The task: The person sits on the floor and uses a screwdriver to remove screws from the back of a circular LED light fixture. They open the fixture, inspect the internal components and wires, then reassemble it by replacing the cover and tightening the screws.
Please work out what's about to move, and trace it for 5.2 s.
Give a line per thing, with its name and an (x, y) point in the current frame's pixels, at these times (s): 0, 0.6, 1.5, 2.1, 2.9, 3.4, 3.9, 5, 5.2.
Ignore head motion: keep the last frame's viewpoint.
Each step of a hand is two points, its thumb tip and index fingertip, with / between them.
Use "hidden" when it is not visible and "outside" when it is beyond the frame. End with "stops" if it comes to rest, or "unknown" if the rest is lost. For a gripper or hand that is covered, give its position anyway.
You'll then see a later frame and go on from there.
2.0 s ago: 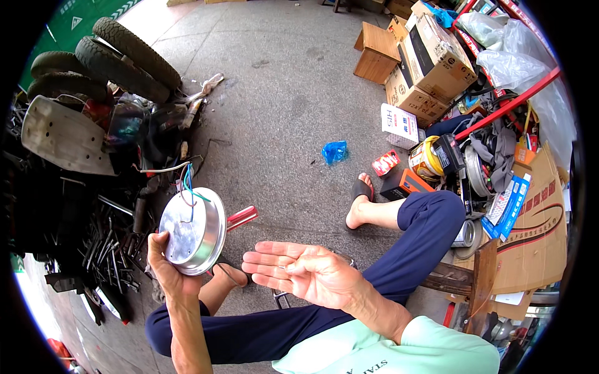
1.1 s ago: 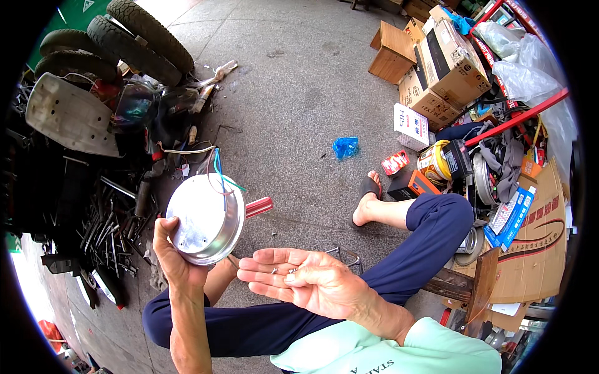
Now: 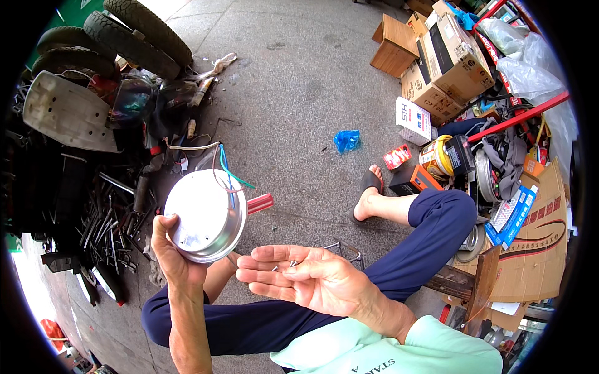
round silver LED light fixture with wires: (206, 216) (207, 216) (224, 207) (200, 216) (208, 195) (212, 196) (204, 197) (277, 243) (275, 244)
red-handled screwdriver: (256, 204) (257, 204) (270, 202) (158, 249) (255, 187) (257, 190) (249, 192) (338, 255) (339, 258)
left hand: (170, 216)/(188, 203) (170, 216)/(188, 204) (194, 212)/(205, 204) (179, 217)/(193, 207) (177, 204)/(186, 195) (179, 202)/(193, 197) (175, 203)/(189, 196) (245, 229)/(261, 224) (241, 229)/(262, 230)
right hand: (288, 264)/(253, 256) (290, 270)/(260, 260) (317, 235)/(306, 227) (104, 244)/(121, 343) (219, 243)/(256, 290) (172, 297)/(227, 347) (248, 268)/(280, 302) (311, 223)/(314, 239) (311, 229)/(307, 239)

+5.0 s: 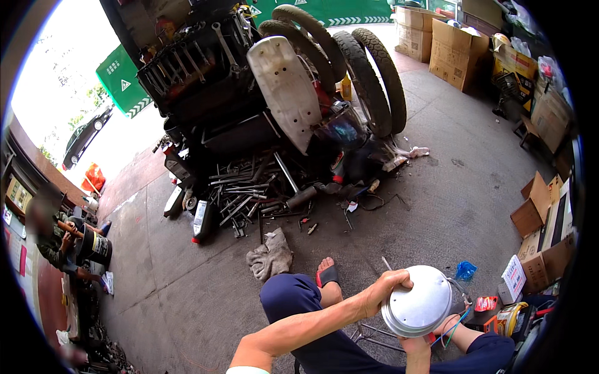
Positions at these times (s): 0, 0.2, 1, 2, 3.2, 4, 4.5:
round silver LED light fixture with wires: (416, 300) (416, 299) (418, 303) (404, 271) (398, 263) (400, 256) (399, 253)
red-handled screwdriver: (428, 335) (432, 337) (422, 343) (481, 293) (494, 310) (404, 316) (409, 315)
left hand: (408, 280)/(414, 284) (408, 278)/(413, 287) (406, 285)/(418, 283) (386, 268)/(387, 263) (383, 253)/(389, 251) (390, 244)/(391, 247) (391, 242)/(390, 245)
right hand: (419, 308)/(413, 319) (415, 312)/(408, 317) (422, 310)/(412, 316) (427, 311)/(418, 320) (431, 364)/(415, 373) (403, 319)/(404, 326) (405, 320)/(408, 327)

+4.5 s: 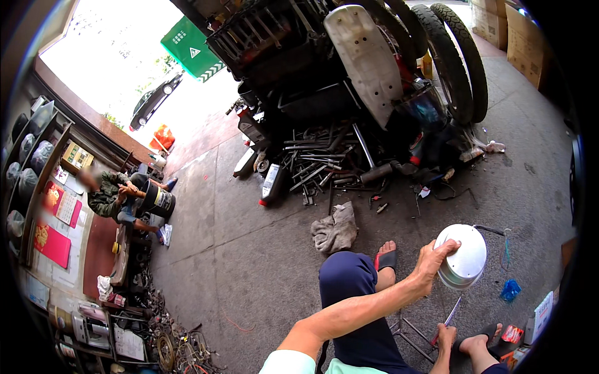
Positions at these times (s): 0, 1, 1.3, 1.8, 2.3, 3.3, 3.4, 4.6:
round silver LED light fixture with wires: (460, 256) (450, 247) (448, 246) (443, 258) (449, 254) stops
red-handled screwdriver: (446, 324) (464, 311) (472, 294) (470, 299) stops
single small silver screw: (427, 296) (427, 296) (427, 296) hidden hidden (467, 299) stops
left hand: (456, 243)/(453, 244) (443, 233)/(441, 234) (441, 231)/(435, 233) (433, 248)/(428, 248) (440, 246)/(436, 244) (438, 243)/(437, 238) (438, 243)/(437, 238) (441, 249)/(440, 244)
right hand: (440, 326)/(440, 334) (436, 326)/(436, 332) (429, 313)/(429, 320) (412, 300)/(411, 308) (447, 294)/(442, 296) (467, 302)/(459, 294) stops

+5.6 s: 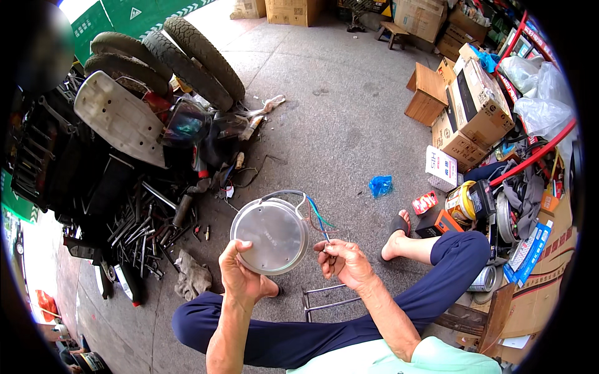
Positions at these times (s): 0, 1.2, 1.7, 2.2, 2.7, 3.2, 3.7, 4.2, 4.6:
round silver LED light fixture with wires: (270, 236) (322, 249) (324, 255) (331, 258) (335, 258) (334, 260) (334, 259) (333, 263) (333, 265)
left hand: (247, 244)/(258, 230) (316, 270)/(311, 252) (289, 249)/(304, 247) (301, 253)/(302, 238) (309, 260)/(304, 237) (315, 267)/(302, 240) (318, 270)/(301, 238) (316, 272)/(311, 255) (319, 273)/(313, 256)
right hand: (331, 247)/(318, 247) (354, 226)/(342, 228) (352, 229)/(339, 232) (356, 229)/(344, 231) (358, 229)/(347, 231) (357, 230)/(346, 232) (358, 229)/(346, 232) (357, 232)/(345, 234) (356, 233)/(343, 236)

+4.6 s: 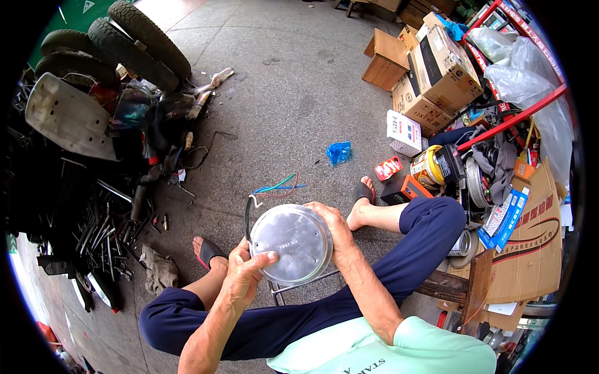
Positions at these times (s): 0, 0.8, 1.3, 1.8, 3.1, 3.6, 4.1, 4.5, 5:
round silver LED light fixture with wires: (291, 244) (290, 244) (291, 243) (290, 244) (287, 247) (252, 228) (267, 234) (275, 239) (297, 238)
left hand: (275, 256)/(269, 236) (277, 256)/(270, 237) (277, 257)/(270, 238) (277, 257)/(272, 238) (273, 256)/(268, 239) (250, 245)/(234, 225) (270, 268)/(274, 254) (279, 272)/(287, 264) (252, 238)/(234, 212)
right hand: (314, 206)/(299, 211) (313, 206)/(299, 210) (313, 207)/(299, 212) (314, 207)/(299, 212) (310, 210)/(297, 215) (323, 214)/(318, 221) (296, 287)/(279, 276) (322, 238)/(320, 262) (332, 251)/(316, 243)

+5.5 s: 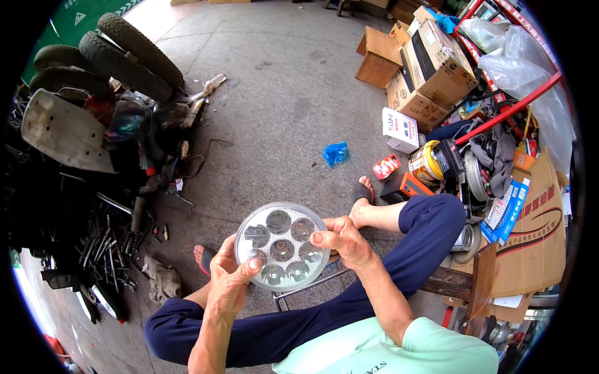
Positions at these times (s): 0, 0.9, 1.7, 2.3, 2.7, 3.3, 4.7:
round silver LED light fixture with wires: (282, 247) (280, 246) (277, 250) (237, 234) (252, 230) (278, 251) (100, 226)
left hand: (258, 261)/(252, 233) (269, 267)/(257, 235) (266, 266)/(262, 244) (219, 246)/(231, 235) (235, 235)/(242, 227) (259, 246)/(266, 241) (84, 253)/(100, 231)
right hand: (313, 238)/(303, 240) (311, 225)/(304, 239) (305, 230)/(302, 245) (257, 286)/(261, 288) (271, 289)/(273, 297) (279, 286)/(289, 291) (313, 239)/(319, 239)

